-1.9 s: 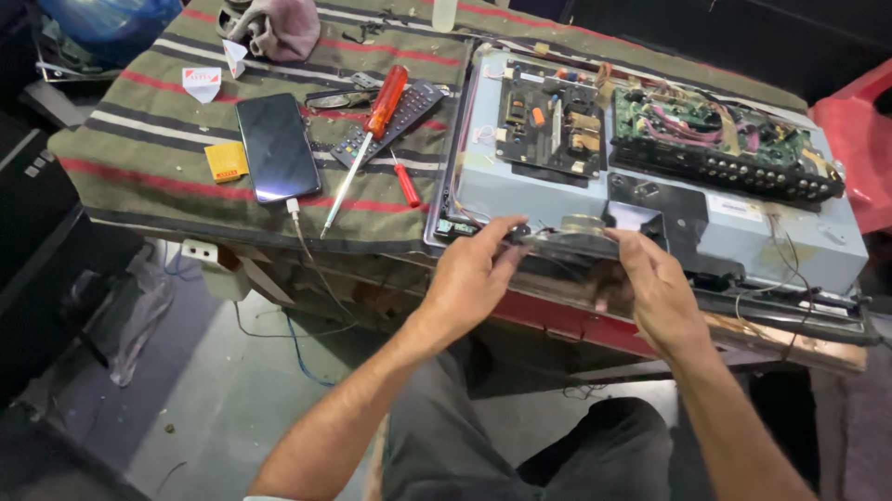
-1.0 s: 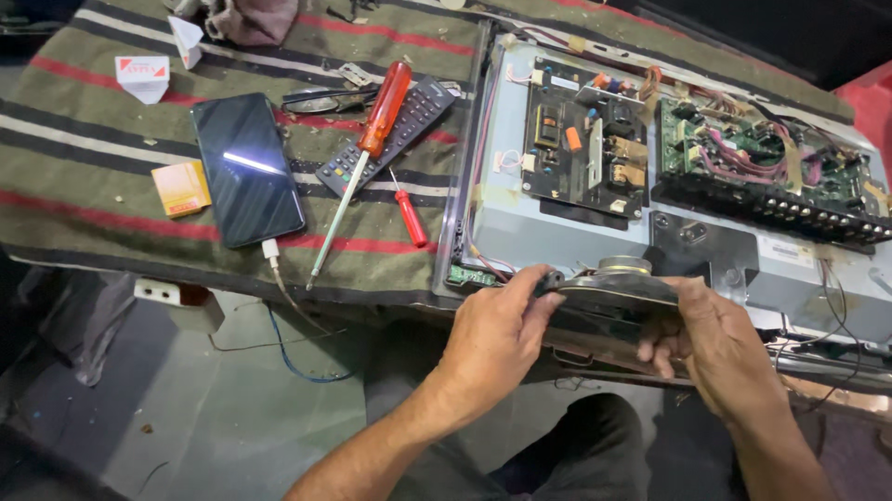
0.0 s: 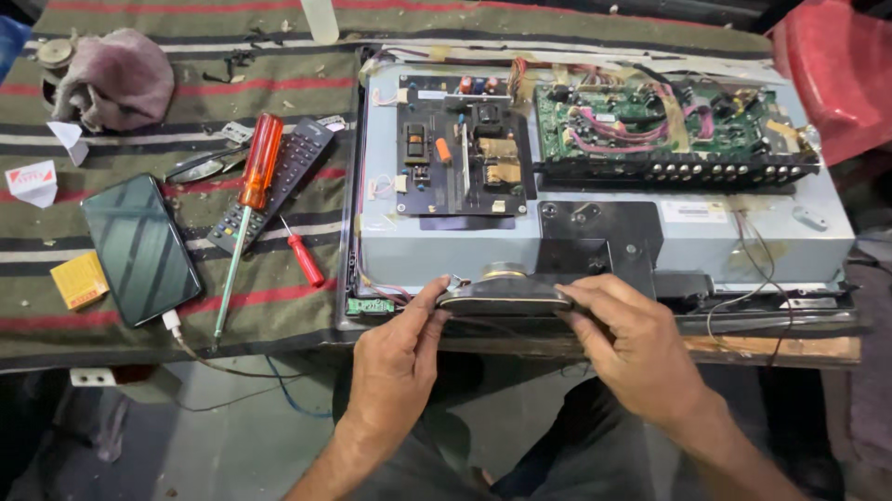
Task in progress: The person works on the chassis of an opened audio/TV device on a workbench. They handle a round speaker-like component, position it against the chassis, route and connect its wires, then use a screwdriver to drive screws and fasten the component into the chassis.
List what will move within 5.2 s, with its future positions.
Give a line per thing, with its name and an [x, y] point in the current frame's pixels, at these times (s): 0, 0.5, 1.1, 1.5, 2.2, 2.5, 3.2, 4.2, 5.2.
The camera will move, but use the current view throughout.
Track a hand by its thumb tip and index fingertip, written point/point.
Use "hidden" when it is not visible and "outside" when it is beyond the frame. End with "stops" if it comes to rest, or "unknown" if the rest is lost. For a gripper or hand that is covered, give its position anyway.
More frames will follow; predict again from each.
oval black speaker: [505, 292] [494, 298] [463, 402] [497, 349] [495, 303] stops
thin red and black wire: [771, 264] [771, 264] [771, 264] [771, 264] [771, 264] [781, 302] [789, 314] [661, 348] [508, 149]
left hand: [442, 313]/[442, 276] [414, 330]/[410, 292] [374, 403]/[381, 374] [411, 364]/[422, 333] [356, 334]/[369, 318] [273, 338]/[295, 330] [346, 355]/[363, 346] [653, 489]/[630, 462] [377, 135]/[398, 168]
right hand: [571, 318]/[563, 285] [579, 341]/[589, 322] [558, 464]/[556, 427] [584, 398]/[572, 361] [618, 375]/[615, 352] [784, 361]/[788, 349] [721, 379]/[732, 363] [702, 295]/[684, 286] [456, 292]/[448, 257]

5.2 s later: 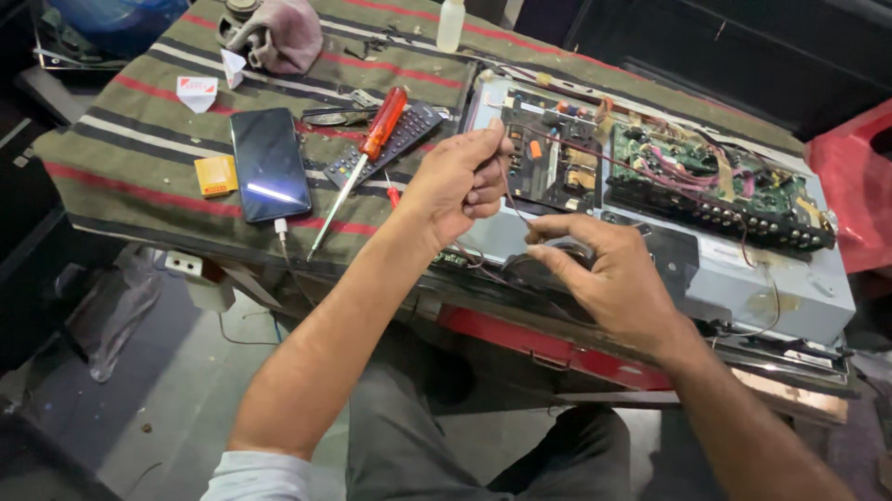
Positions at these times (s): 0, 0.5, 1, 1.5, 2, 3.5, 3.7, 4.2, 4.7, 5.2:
oval black speaker: [546, 270] [546, 270] [549, 268] [554, 266] [558, 267] [591, 298] [592, 300] [598, 301] [593, 300] [586, 284]
thin red and black wire: [599, 156] [614, 164] [615, 172] [616, 171] [608, 172] [683, 202] [696, 204] [708, 202] [705, 209] [706, 212]
left hand: [493, 125]/[501, 154] [532, 230]/[532, 209] [502, 221]/[510, 222] [503, 224]/[503, 230] [509, 232]/[496, 235] [537, 276]/[535, 275] [543, 288]/[534, 279] [548, 298]/[555, 283] [547, 310]/[554, 293] [541, 290]/[546, 278]
right hand: [535, 255]/[531, 228] [538, 229]/[530, 225] [545, 287]/[546, 238] [552, 282]/[549, 254] [551, 283]/[558, 259] [584, 348]/[594, 282] [582, 341]/[590, 279] [587, 340]/[598, 280] [586, 336]/[587, 281] [583, 318]/[585, 265]

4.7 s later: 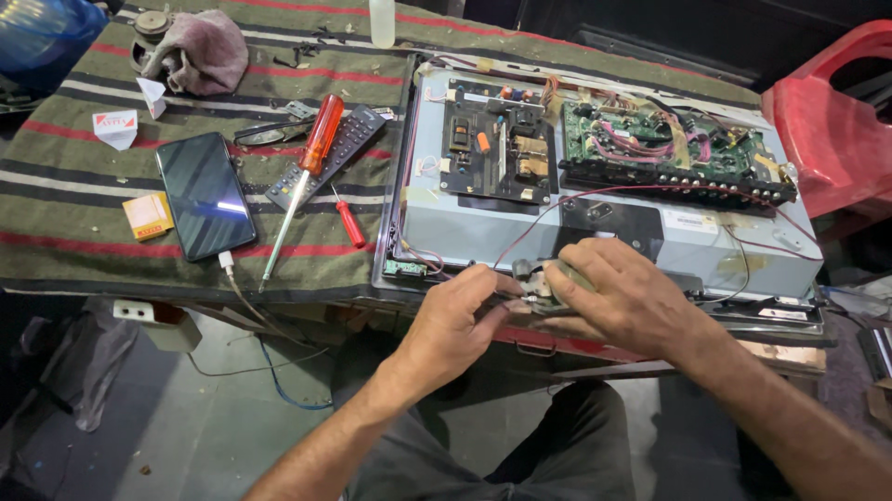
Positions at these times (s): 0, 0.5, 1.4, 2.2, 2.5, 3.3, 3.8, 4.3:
oval black speaker: [555, 289] [546, 274] [539, 270] [532, 273] [535, 276] [535, 287] stops
thin red and black wire: [648, 186] [650, 189] [657, 191] [668, 199] [673, 203] [683, 215] [683, 213] [675, 214]
left hand: [511, 306]/[515, 288] [502, 286]/[506, 273] [499, 281]/[498, 265] [498, 289]/[503, 275] [500, 290]/[507, 274] [497, 304]/[511, 290] [491, 320]/[508, 310] [492, 330]/[497, 299]
right hand: [554, 326]/[548, 270] [550, 308]/[545, 255] [555, 290]/[537, 250] [548, 307]/[537, 259] [550, 311]/[538, 261] [552, 317]/[534, 275] stops

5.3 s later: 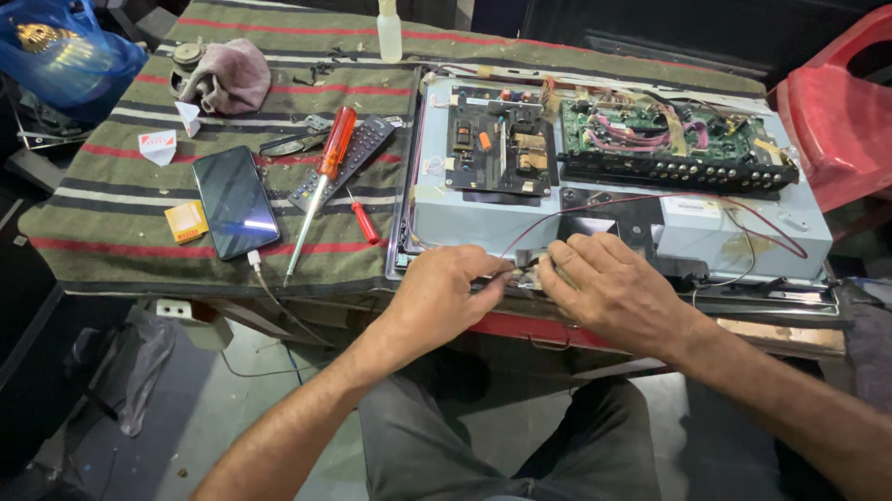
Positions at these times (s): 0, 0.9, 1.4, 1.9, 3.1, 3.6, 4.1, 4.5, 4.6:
oval black speaker: [541, 273] [532, 274] [530, 275] [527, 280] [525, 253] [511, 253] [508, 255] [525, 255] [527, 251]
thin red and black wire: [662, 196] [652, 201] [648, 203] [643, 203] [637, 202] [639, 216] stops
left hand: [503, 281]/[507, 267] [503, 280]/[508, 274] [509, 280]/[509, 276] [495, 289]/[501, 284] [461, 251]/[468, 243] [473, 271]/[480, 240] [478, 279]/[478, 253] stops
right hand: [563, 295]/[545, 261] [560, 290]/[539, 262] [558, 289]/[537, 262] [561, 296]/[540, 264] [525, 267]/[517, 238] [518, 261]/[513, 248] [519, 270]/[510, 249] [552, 264]/[539, 243] [553, 260]/[537, 240]

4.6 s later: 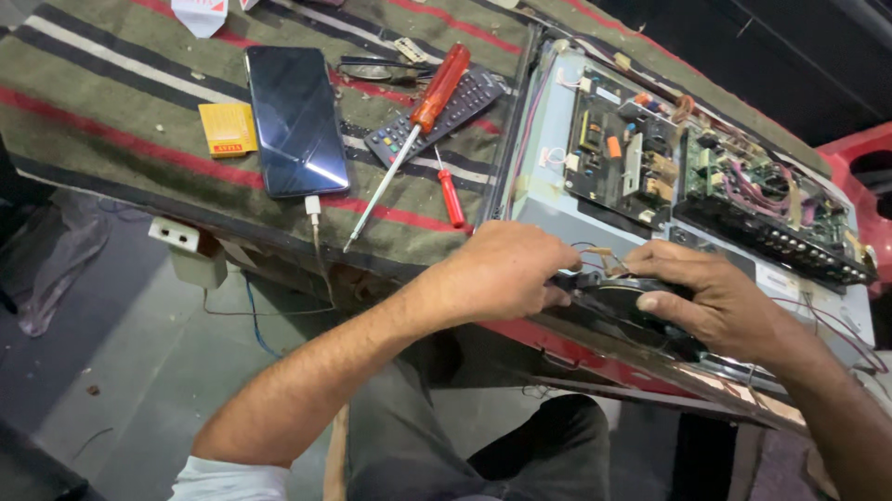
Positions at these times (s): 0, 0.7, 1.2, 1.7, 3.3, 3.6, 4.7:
left hand: [560, 307]/[565, 274] [581, 291]/[584, 271] [570, 286]/[557, 270] [564, 300]/[549, 274] [478, 210]/[472, 203] [300, 133]/[271, 136] outside
right hand: [639, 305]/[620, 275] [623, 298]/[614, 275] [665, 285]/[631, 257] [675, 334]/[685, 326] [651, 332]/[655, 325] [633, 319]/[638, 309] [835, 371]/[821, 383]

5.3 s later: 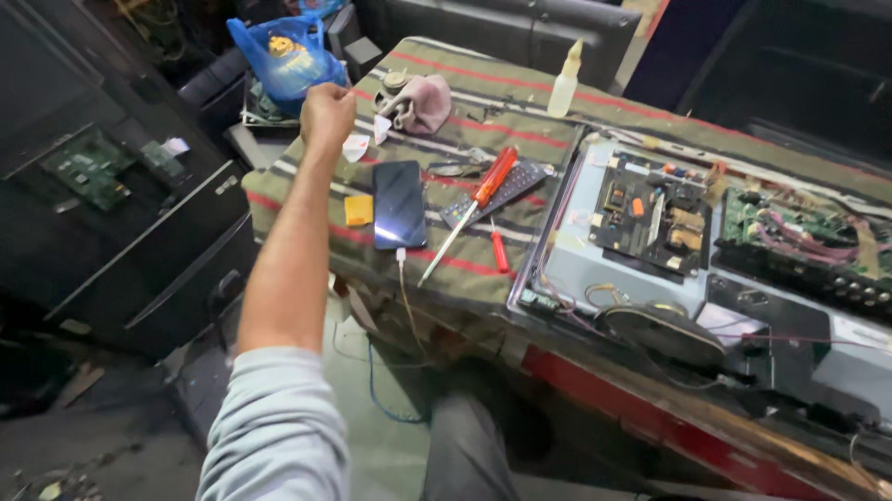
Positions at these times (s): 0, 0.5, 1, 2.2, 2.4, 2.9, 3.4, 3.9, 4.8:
grey speaker with round magnet: [394, 86] [398, 81] [417, 28] outside outside outside outside outside outside
left hand: [363, 71]/[356, 77] [428, 72]/[387, 65] [434, 37]/outside outside outside outside outside outside outside

